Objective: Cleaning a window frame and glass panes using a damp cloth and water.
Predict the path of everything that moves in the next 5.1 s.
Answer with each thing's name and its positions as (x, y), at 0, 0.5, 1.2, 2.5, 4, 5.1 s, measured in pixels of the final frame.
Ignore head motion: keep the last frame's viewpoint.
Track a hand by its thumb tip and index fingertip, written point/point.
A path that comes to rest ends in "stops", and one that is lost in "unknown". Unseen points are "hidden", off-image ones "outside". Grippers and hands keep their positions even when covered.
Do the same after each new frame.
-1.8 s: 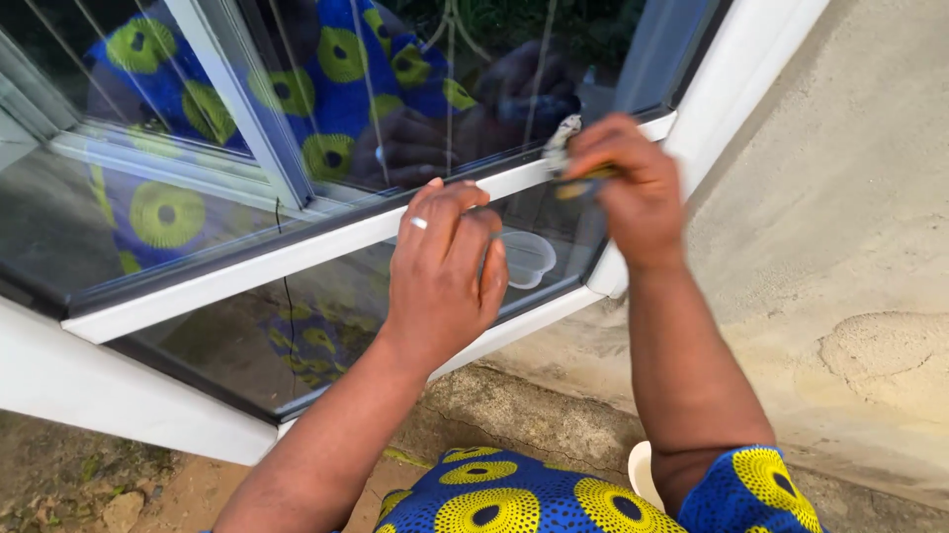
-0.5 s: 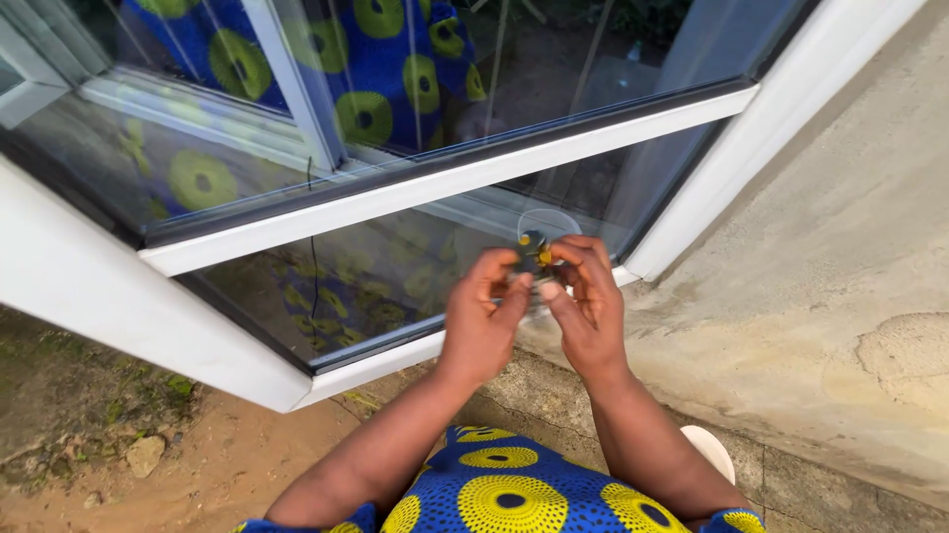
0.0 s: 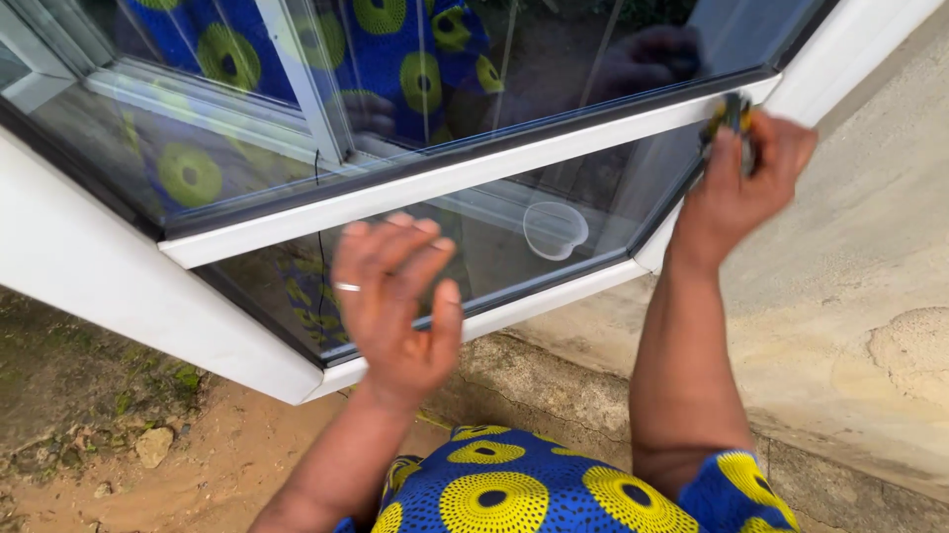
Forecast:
yellow and black patterned cloth: (728, 124) (600, 133) (685, 133) (621, 171) (733, 181) (760, 207)
left hand: (456, 281)/(453, 244) (409, 217)/(397, 177) (398, 190)/(385, 175) (427, 194)/(407, 179) (434, 162)/(416, 172) (532, 262)/(506, 247)
right hand: (716, 132)/(733, 122) (609, 144)/(611, 161) (726, 112)/(717, 104) (641, 176)/(631, 151) (741, 183)/(745, 171) (787, 186)/(801, 186)

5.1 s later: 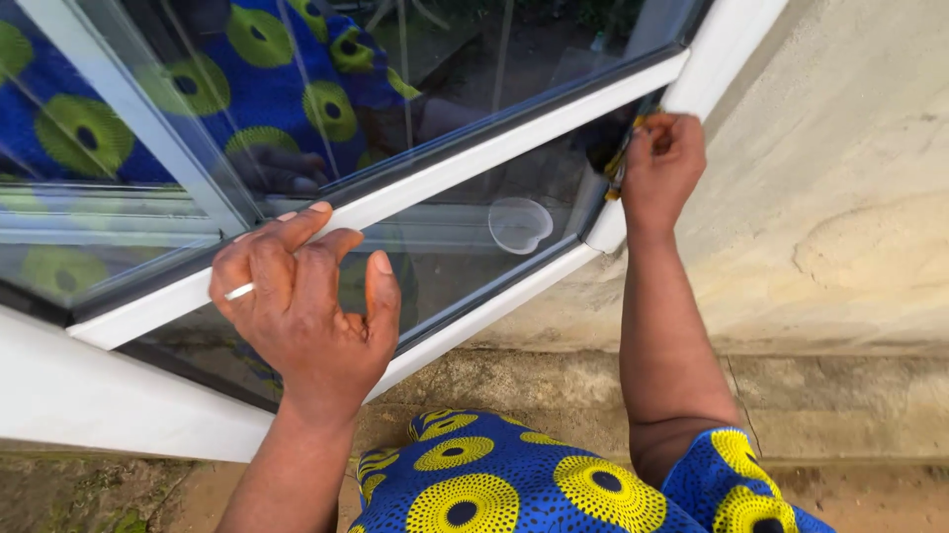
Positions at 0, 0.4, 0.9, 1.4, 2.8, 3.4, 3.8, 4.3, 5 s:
yellow and black patterned cloth: (624, 154) (683, 58) (673, 87) (617, 136) (648, 136) (594, 233) (599, 222) (596, 243) (508, 294)
left hand: (381, 253)/(354, 246) (389, 252)/(361, 244) (393, 254)/(362, 243) (393, 258)/(362, 247) (384, 242)/(358, 239) (381, 237)/(355, 234) (388, 237)/(360, 234) (389, 237)/(361, 227) (381, 237)/(358, 221)
right hand: (640, 130)/(650, 127) (693, 60)/(698, 31) (679, 91)/(688, 53) (642, 124)/(631, 87) (677, 96)/(691, 90) (614, 217)/(618, 217) (621, 202)/(623, 198) (611, 224)/(616, 223) (518, 277)/(514, 279)

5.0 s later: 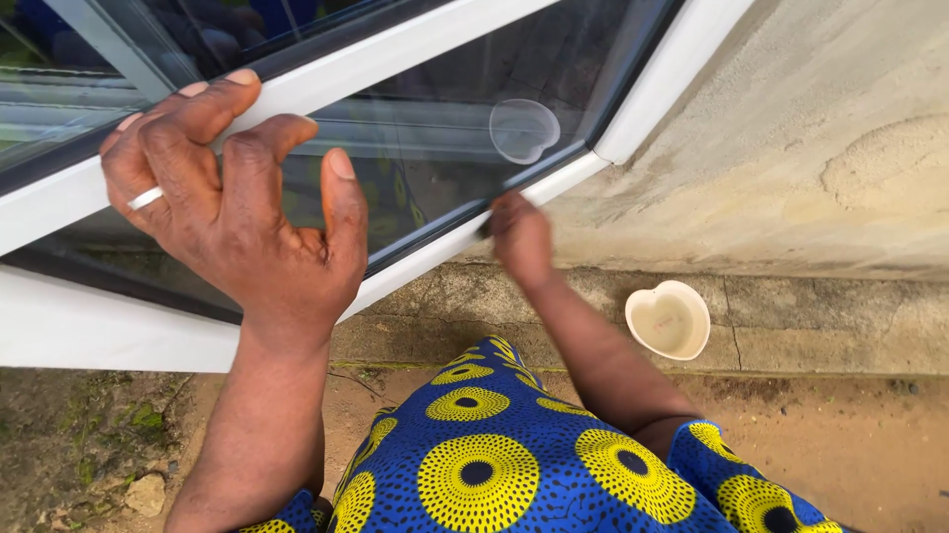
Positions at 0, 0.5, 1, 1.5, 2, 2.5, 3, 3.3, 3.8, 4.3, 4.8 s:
yellow and black patterned cloth: (489, 225) (566, 190) (539, 199) (574, 196) (443, 257) (536, 227) (516, 222) (468, 238) (496, 227) (524, 216) (548, 216)
left hand: (335, 157)/(304, 138) (355, 157)/(321, 144) (346, 159)/(311, 141) (351, 145)/(317, 132) (328, 155)/(292, 139) (306, 152)/(273, 140) (314, 155)/(270, 143) (313, 163)/(268, 141) (307, 167)/(266, 142) (312, 156)/(273, 132) (313, 120)/(268, 118)
right hand: (501, 206)/(496, 208) (576, 183)/(579, 169) (547, 183)/(549, 176) (578, 184)/(583, 177) (458, 248)/(453, 242) (552, 210)/(547, 195) (512, 231)/(516, 209) (475, 245)/(472, 241) (393, 288)/(389, 282) (518, 230)/(520, 221) (548, 216)/(548, 213)

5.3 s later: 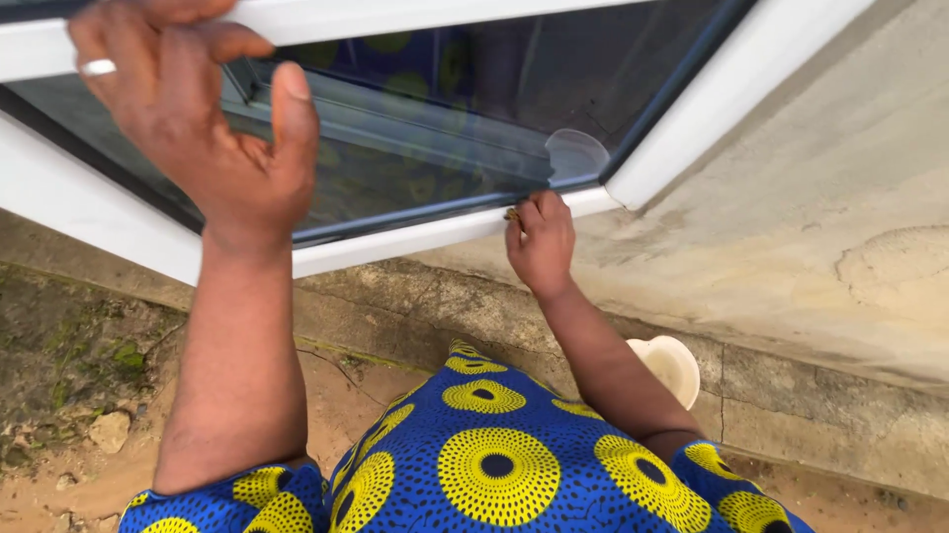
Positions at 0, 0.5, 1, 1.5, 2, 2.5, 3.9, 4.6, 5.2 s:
yellow and black patterned cloth: (515, 216) (590, 197) (557, 210) (483, 220) (361, 268) (274, 300) (333, 260) (286, 274) (232, 249)
left hand: (302, 69)/(259, 59) (324, 63)/(289, 38) (417, 266)/(408, 247) (328, 292)/(321, 277) (223, 300)/(187, 279) (221, 304)/(184, 281) (264, 292)/(221, 263) (263, 293)/(216, 267) (226, 271)/(172, 244)
right hand: (526, 219)/(528, 213) (588, 198)/(593, 189) (554, 213)/(559, 207) (480, 222)/(483, 216) (367, 272)/(362, 268) (294, 312)/(272, 295) (345, 272)/(348, 251) (291, 283)/(288, 247) (226, 224)/(235, 217)

